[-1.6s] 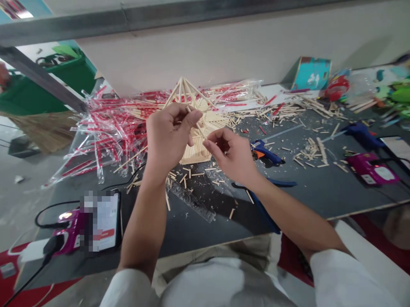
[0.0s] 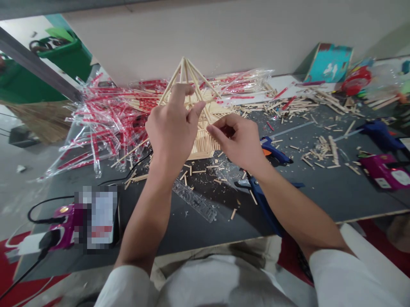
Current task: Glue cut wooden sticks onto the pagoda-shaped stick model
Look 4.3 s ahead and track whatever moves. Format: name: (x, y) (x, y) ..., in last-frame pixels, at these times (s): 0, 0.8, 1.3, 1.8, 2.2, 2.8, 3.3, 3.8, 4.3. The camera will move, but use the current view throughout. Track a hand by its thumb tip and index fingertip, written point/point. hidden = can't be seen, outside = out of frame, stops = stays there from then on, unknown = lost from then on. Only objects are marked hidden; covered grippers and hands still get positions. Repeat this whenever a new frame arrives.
left hand: (201, 103)/(194, 93) (204, 101)/(195, 97) (193, 104)/(184, 106) (156, 138)/(141, 141) (164, 155)/(155, 157) (164, 153)/(152, 157) (165, 152)/(152, 154) (163, 151)/(155, 154) (167, 151)/(162, 153)
right hand: (209, 128)/(216, 135) (209, 128)/(215, 135) (200, 141)/(205, 146) (201, 128)/(220, 122) (207, 147)/(212, 118) (204, 120)/(213, 109) (207, 127)/(214, 105) (220, 137)/(219, 144) (234, 124)/(233, 127)

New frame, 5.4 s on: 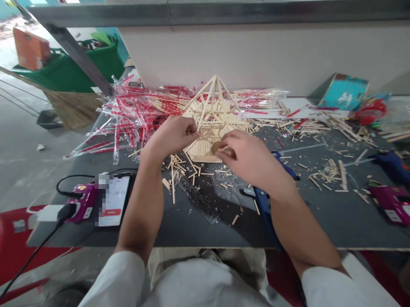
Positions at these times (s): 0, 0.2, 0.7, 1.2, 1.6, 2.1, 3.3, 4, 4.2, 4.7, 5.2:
left hand: (198, 135)/(191, 140) (191, 138)/(185, 142) (185, 136)/(183, 141) (198, 125)/(198, 127) (200, 122)/(193, 126) (195, 120)/(195, 121) (180, 127)/(177, 137) (192, 132)/(184, 140) (191, 131)/(188, 136) (188, 125)/(189, 121) (185, 128)/(183, 127)
right hand: (218, 151)/(218, 152) (203, 157)/(199, 148) (197, 155)/(195, 141) (227, 166)/(222, 157) (235, 157)/(233, 150) (236, 151)/(238, 145) (252, 121)/(252, 117) (238, 125)/(236, 124) (241, 130)/(240, 126) (231, 165)/(230, 152) (220, 214)/(222, 205)

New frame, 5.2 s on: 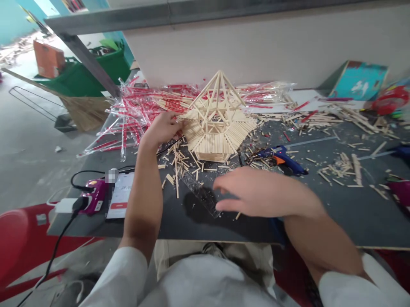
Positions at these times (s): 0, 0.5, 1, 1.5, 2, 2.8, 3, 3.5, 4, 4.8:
clear plastic ruler: (201, 195) (200, 194) (199, 192) (206, 178) (228, 142) (233, 129) stops
left hand: (187, 124)/(186, 124) (181, 129)/(180, 128) (175, 127)/(172, 125) (182, 125)/(186, 117) (198, 133)/(197, 125) (207, 132)/(202, 138) (206, 132)/(203, 137) (206, 133)/(203, 136) (206, 133)/(203, 135) (204, 131)/(201, 134)
right hand: (222, 205)/(224, 197) (206, 196)/(210, 187) (200, 200)/(207, 191) (237, 178)/(239, 183) (259, 143)/(259, 149) (262, 129)/(259, 133) (261, 129)/(258, 133) (261, 129)/(259, 133) (258, 129)/(257, 134) (263, 127)/(258, 129)

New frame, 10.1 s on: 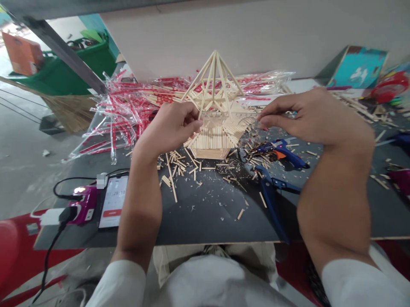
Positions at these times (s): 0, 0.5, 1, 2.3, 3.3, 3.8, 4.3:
clear plastic ruler: (231, 119) (231, 121) (239, 161) (223, 208) (234, 213) stops
blue glue gun with orange trigger: (285, 153) (285, 153) (285, 153) (285, 153) (285, 153) (298, 137) (288, 143)
left hand: (200, 125)/(198, 127) (200, 127)/(197, 129) (182, 153)/(181, 146) (188, 161)/(191, 163) (183, 164)/(191, 161) (198, 175)/(202, 170) (204, 179)/(210, 173)
right hand: (263, 121)/(260, 121) (261, 125)/(259, 126) (268, 169)/(265, 166) (243, 226)/(241, 221) (291, 171)/(294, 160) (298, 146)/(298, 136) (273, 152)/(270, 152)

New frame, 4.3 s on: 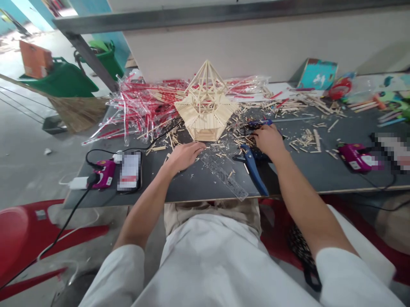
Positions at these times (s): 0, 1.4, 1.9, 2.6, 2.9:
left hand: (202, 150)/(206, 148) (200, 151)/(202, 150) (198, 143)/(198, 141) (202, 146)/(196, 144) (202, 149)/(195, 146)
right hand: (255, 134)/(253, 136) (209, 150)/(208, 149) (212, 146)/(212, 145) (207, 149)/(206, 154) (207, 151)/(206, 156)

